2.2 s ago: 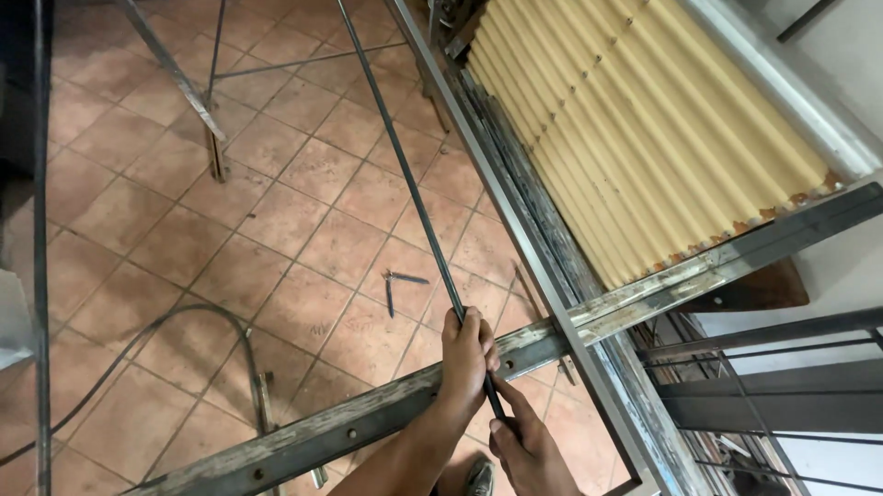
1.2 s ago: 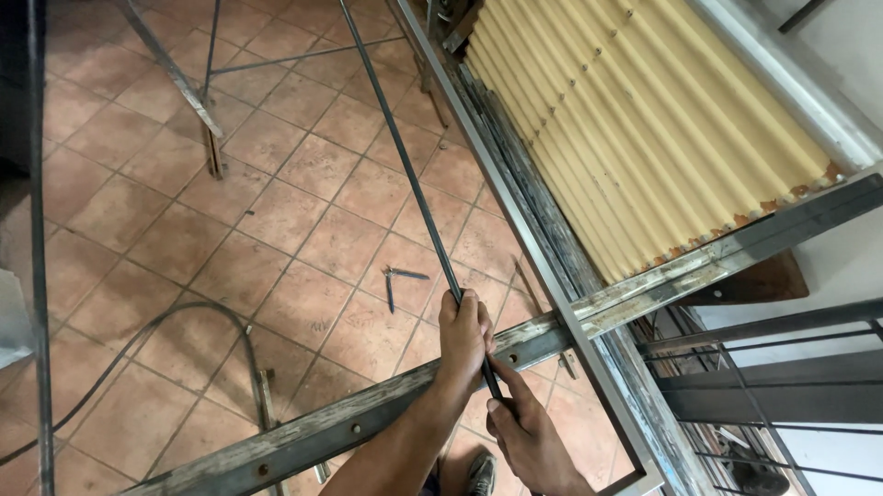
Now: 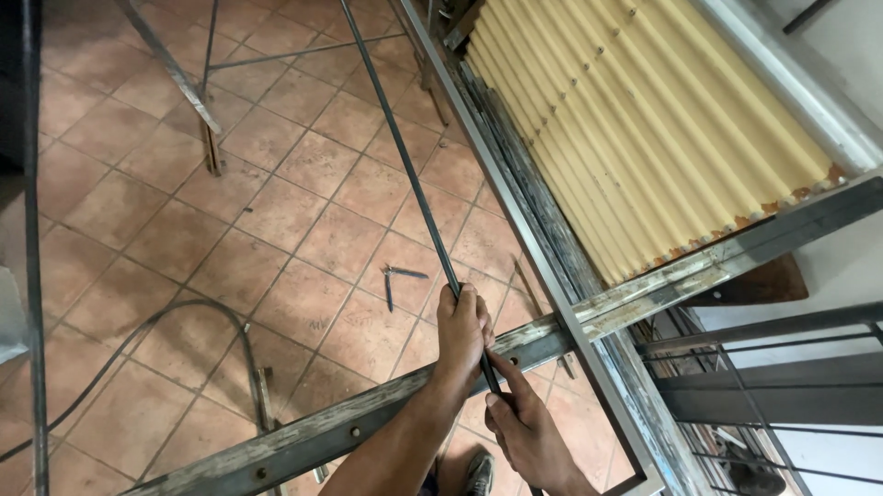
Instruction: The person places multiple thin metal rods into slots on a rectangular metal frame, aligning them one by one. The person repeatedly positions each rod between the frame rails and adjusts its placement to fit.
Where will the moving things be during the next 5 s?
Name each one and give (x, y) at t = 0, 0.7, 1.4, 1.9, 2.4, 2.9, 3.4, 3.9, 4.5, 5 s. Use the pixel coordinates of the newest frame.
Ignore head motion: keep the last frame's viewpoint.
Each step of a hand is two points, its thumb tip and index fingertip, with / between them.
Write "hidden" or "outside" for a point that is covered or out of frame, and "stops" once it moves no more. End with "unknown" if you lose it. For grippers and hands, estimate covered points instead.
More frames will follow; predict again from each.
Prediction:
thin dark metal rod: (410, 168) (413, 168) (415, 165) (420, 163) (419, 167) (433, 292) stops
left hand: (469, 284)/(473, 298) (471, 281)/(476, 296) (460, 281)/(474, 277) (468, 275)/(482, 270) (455, 266)/(472, 270) (425, 454)/(442, 438) outside outside outside outside
right hand: (491, 396)/(485, 353) (494, 394)/(487, 349) (507, 392)/(494, 396) (510, 405)/(518, 408) (516, 424)/(521, 428) outside/(448, 487) outside outside outside outside

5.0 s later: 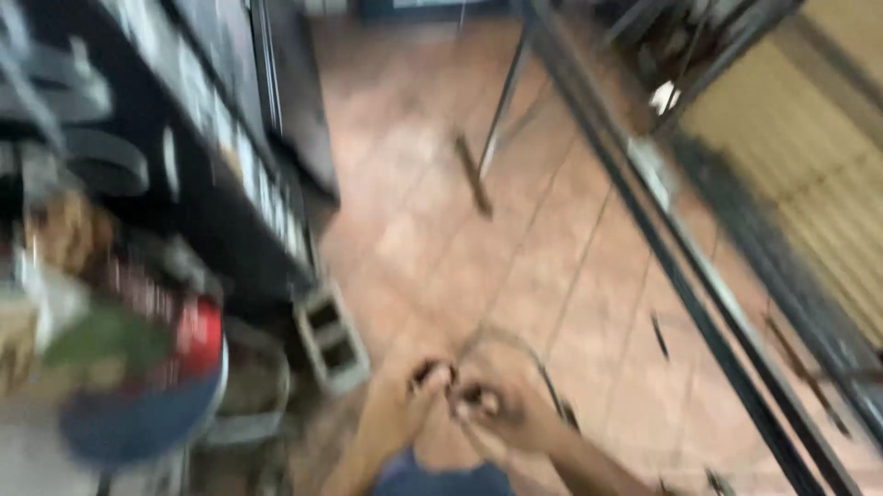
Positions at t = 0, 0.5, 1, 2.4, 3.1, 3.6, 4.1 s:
thin dark metal rod: (680, 326) (680, 326) (680, 326) (680, 326) (680, 326) (769, 21) (764, 27)
left hand: (441, 372)/(452, 369) (400, 42)/(407, 50) outside outside outside (726, 12)/(727, 23) (719, 18)/(716, 19)
right hand: (458, 406)/(457, 406) (427, 93)/(423, 94) outside outside outside outside outside

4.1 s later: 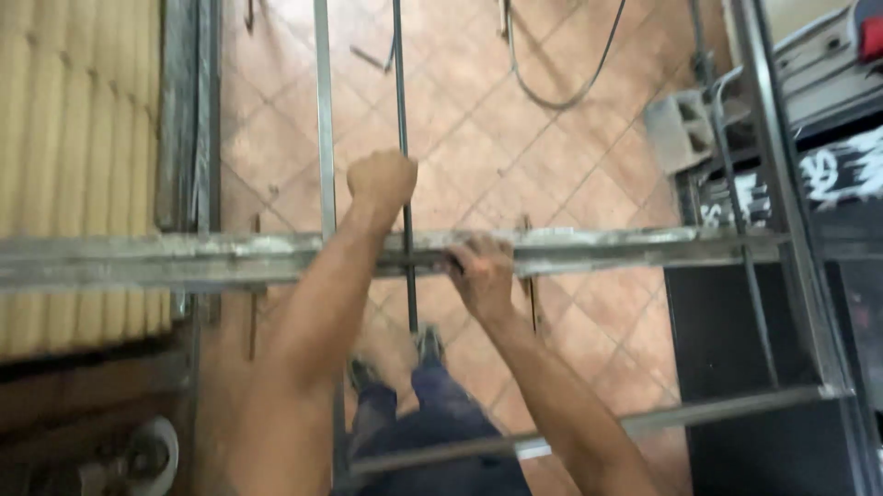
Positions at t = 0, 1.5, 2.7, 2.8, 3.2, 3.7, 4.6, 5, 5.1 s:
thin dark metal rod: (400, 76) (419, 105) hidden hidden hidden hidden hidden hidden hidden
left hand: (407, 169)/(395, 184) (463, 278)/(438, 278) outside outside outside outside outside outside outside
right hand: (443, 261)/(447, 248) (446, 264)/(444, 242) outside outside outside outside outside outside outside

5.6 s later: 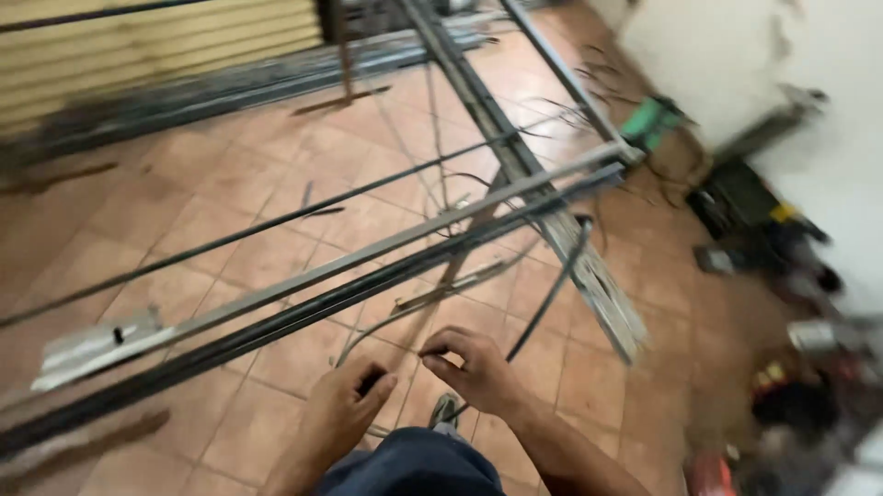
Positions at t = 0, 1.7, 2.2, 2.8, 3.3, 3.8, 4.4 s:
thin dark metal rod: hidden outside (127, 211) (147, 210) (140, 215) (133, 213) (116, 207)
left hand: (395, 379)/(386, 393) (148, 289)/(116, 284) (214, 207)/(196, 202) (223, 209)/(206, 204) (219, 217)/(201, 217) (213, 217)/(192, 216) (226, 209)/(220, 201)

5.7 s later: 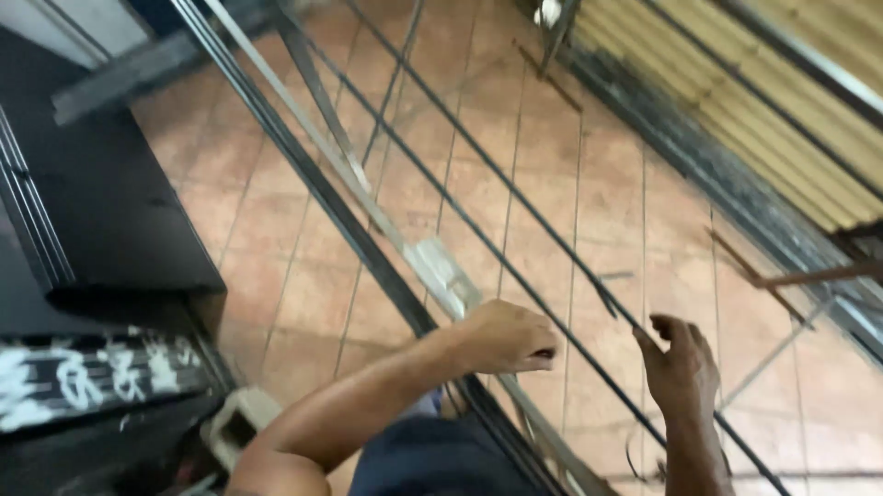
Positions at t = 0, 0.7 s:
left hand: (551, 361)/(543, 350) (440, 344)/(437, 353)
right hand: (634, 336)/(649, 324) (521, 469)/(533, 456)

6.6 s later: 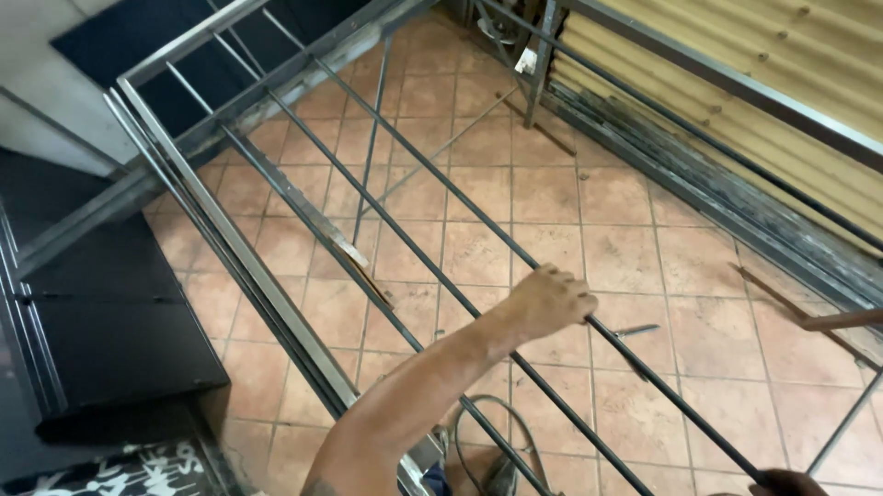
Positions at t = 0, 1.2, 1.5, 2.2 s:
thin dark metal rod: (563, 292) (530, 350) stops
thin dark metal rod: hidden (374, 458) (360, 454) (408, 405)
left hand: (568, 323)/(572, 318) outside (386, 486)/(383, 488) (443, 482)/(436, 447)

